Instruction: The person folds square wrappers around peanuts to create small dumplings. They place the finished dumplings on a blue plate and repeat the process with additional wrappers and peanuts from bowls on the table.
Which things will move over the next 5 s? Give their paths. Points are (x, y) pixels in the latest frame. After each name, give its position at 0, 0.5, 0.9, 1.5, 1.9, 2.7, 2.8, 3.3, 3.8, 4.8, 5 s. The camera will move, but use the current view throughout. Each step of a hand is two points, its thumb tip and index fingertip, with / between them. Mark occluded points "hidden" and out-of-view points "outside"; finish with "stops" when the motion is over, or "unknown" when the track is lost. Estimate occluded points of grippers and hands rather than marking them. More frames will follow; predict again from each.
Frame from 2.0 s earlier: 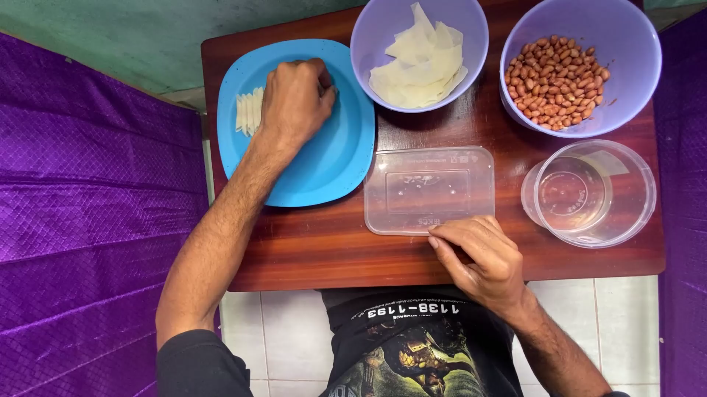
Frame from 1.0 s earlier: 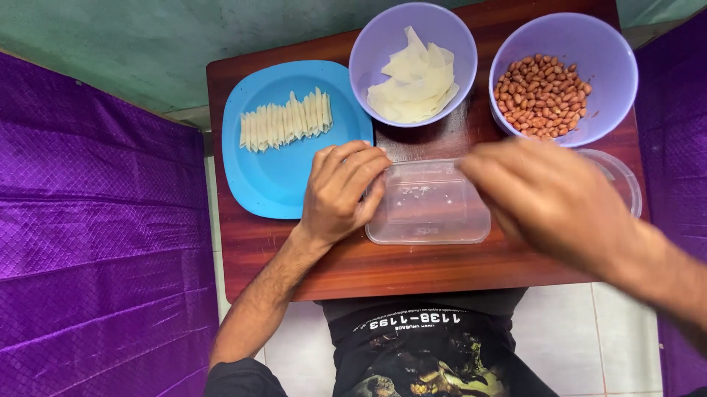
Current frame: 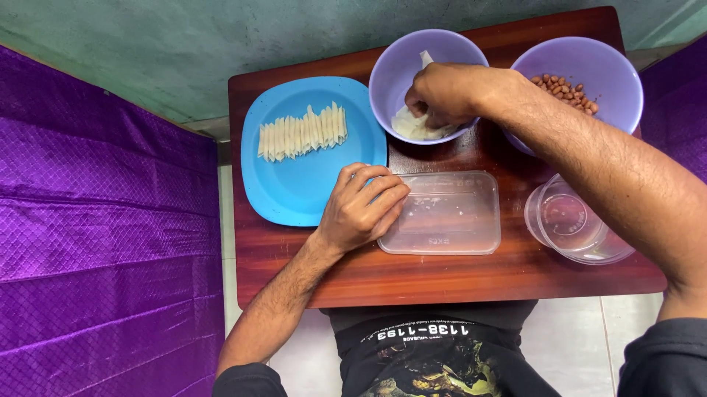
square white wrapper: hidden (427, 51) (443, 76) (438, 61) (442, 63) (436, 60) (431, 62) (437, 72) (465, 136) (510, 200) (517, 186)
bunch of white wrappers: (418, 121) (435, 87) (439, 100) (437, 96) (433, 100) (446, 88) stops
left hand: (402, 197)/(406, 188) (403, 191)/(403, 186) (393, 183)/(394, 176) (430, 86)/(428, 45) (433, 90)/(425, 44) (435, 65)/(433, 51) (426, 65)/(428, 51) (441, 74)/(436, 69) (469, 144)/(471, 133) (449, 221)/(493, 204) (477, 216)/(491, 179)
right hand: (441, 125)/(431, 122) (449, 54)/(427, 39) (467, 72)/(438, 67) (461, 74)/(439, 45) (450, 70)/(439, 54) (448, 64)/(443, 64) (447, 69)/(441, 66) (441, 101)/(432, 59) (508, 130)/(493, 113) (562, 237)/(543, 204) (561, 250)/(551, 192)

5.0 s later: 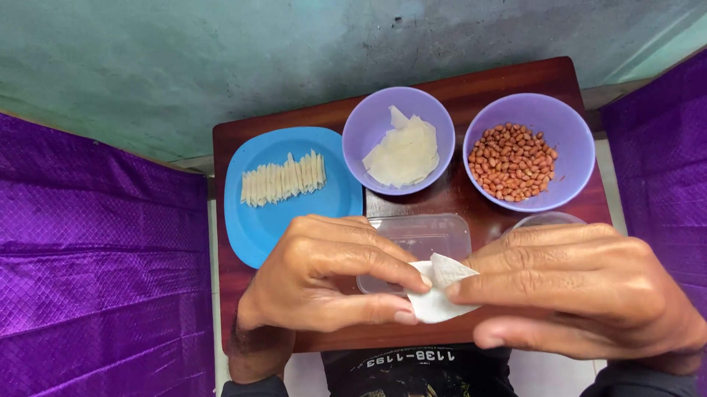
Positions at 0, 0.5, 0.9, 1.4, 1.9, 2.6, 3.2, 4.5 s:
square white wrapper: (441, 289) (443, 251) (453, 227) (445, 222) (451, 222) (455, 227) (448, 218) (440, 231)
left hand: (407, 318)/(414, 288) (420, 269)/(415, 258) (432, 259)/(429, 212) (442, 259)/(441, 194) (421, 231)/(441, 196) (438, 245)/(434, 232) (430, 241)/(423, 187) (420, 240)/(436, 227)
right hand: (482, 349)/(470, 296) (463, 287)/(466, 259) (469, 256)/(482, 198) (471, 251)/(467, 202) (479, 230)/(473, 197) (463, 252)/(460, 196) (461, 247)/(462, 182) (462, 235)/(450, 215)

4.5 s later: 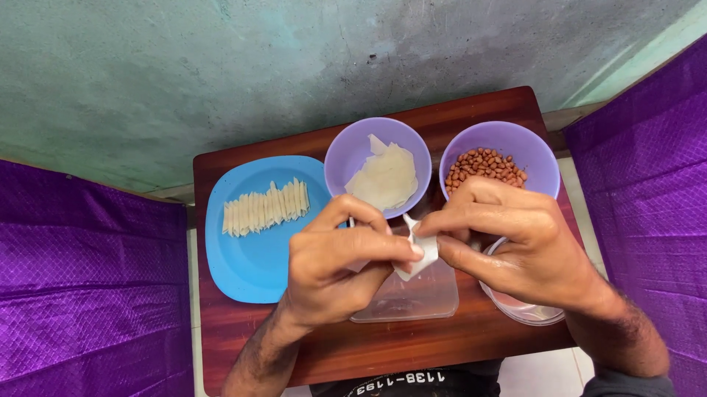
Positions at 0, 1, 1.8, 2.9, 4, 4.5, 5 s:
square white wrapper: (418, 250) (428, 248) (426, 248) (423, 236) (436, 255) (431, 285) (398, 305)
left hand: (400, 260)/(413, 248) (413, 261)/(411, 188) (400, 246)/(392, 205) (405, 244)/(403, 228) (403, 268)/(397, 251) (411, 283)/(404, 243) (387, 306)/(377, 273)
right hand: (439, 253)/(426, 235) (445, 262)/(440, 218) (440, 249)/(436, 195) (432, 255)/(428, 187) (446, 263)/(430, 191) (437, 283)/(415, 210) (412, 298)/(372, 240)

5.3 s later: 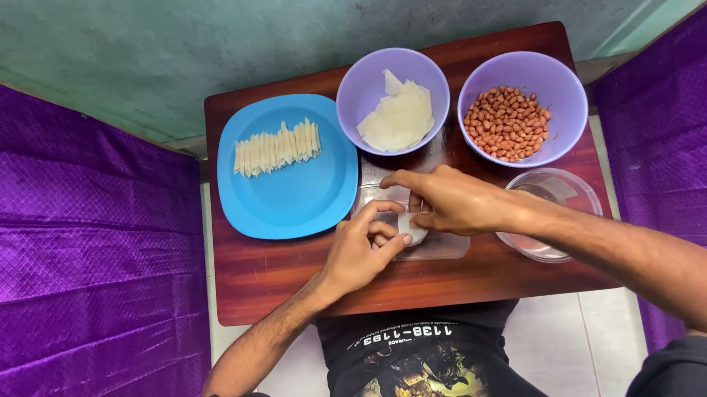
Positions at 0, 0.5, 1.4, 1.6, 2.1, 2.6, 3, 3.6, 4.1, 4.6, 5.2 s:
square white wrapper: (412, 228) (411, 228) (416, 212) stops
left hand: (404, 239)/(401, 212) (406, 235)/(410, 225) (407, 243)/(408, 220) (407, 244)/(410, 225) (428, 199)/(432, 189) (477, 102)/(484, 92) (487, 81)/(486, 76) (466, 94)/(476, 82) (477, 140)/(480, 134) (474, 127)/(481, 119) (423, 222)/(425, 211)
right hand: (419, 221)/(387, 187) (435, 223)/(423, 212) (510, 159)/(509, 151) (518, 124)/(506, 97) (529, 124)/(520, 126) (531, 95)/(524, 95) (515, 104)/(512, 103) (507, 112)/(492, 111) (555, 123)/(551, 121) (528, 111)/(536, 106) (507, 172)/(504, 159)

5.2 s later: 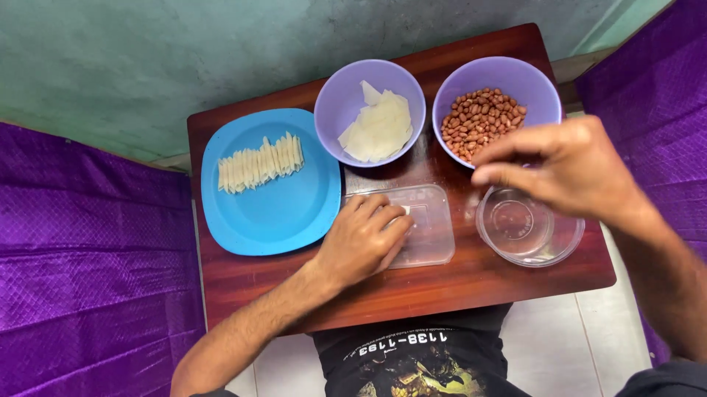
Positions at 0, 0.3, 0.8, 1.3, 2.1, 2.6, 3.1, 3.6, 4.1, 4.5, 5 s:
square white wrapper: (404, 213) (404, 213) (380, 230) (380, 226) stops
reddish peanut: hidden (410, 251) (387, 253) hidden hidden hidden hidden hidden hidden hidden hidden
left hand: (405, 230)/(406, 219) (388, 256)/(386, 244) (383, 254)/(381, 246) (382, 248)/(381, 242) (381, 248)/(382, 239) (381, 248)/(382, 239) (382, 249)/(383, 238) (381, 249)/(382, 239) (381, 242)/(380, 239) stops
right hand: (482, 178)/(478, 165) (419, 256)/(406, 253) (398, 249)/(391, 251) (394, 248)/(391, 244) (392, 245)/(390, 244) (390, 244)/(390, 242) (395, 244)/(394, 243) stops

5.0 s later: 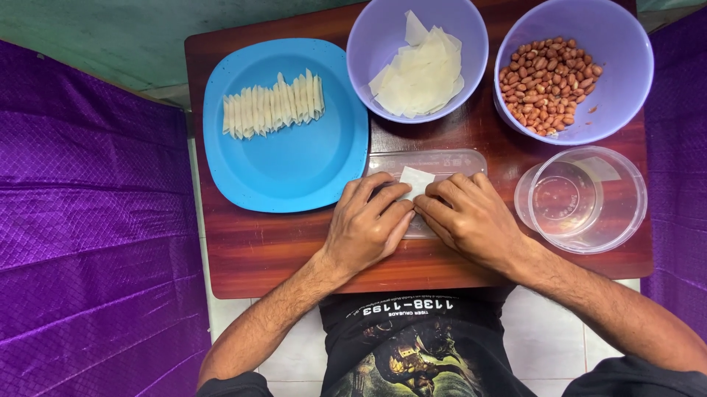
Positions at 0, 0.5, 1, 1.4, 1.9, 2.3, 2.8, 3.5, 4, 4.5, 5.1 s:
left hand: (411, 206)/(410, 203) (412, 202)/(411, 199) (413, 200)/(412, 195) (412, 199)/(411, 194) (411, 197)/(411, 191) (412, 195)/(410, 191) (411, 191)/(411, 188) (412, 188)/(406, 188) (409, 191)/(404, 185) (414, 187)/(410, 185) (413, 183)/(409, 181)
right hand: (422, 202)/(422, 201) (423, 203)/(422, 201) (423, 201)/(427, 199) (426, 202)/(426, 196) (422, 199)/(426, 196) (426, 196)/(425, 193) (423, 193)/(424, 188) (426, 190)/(423, 185) stops

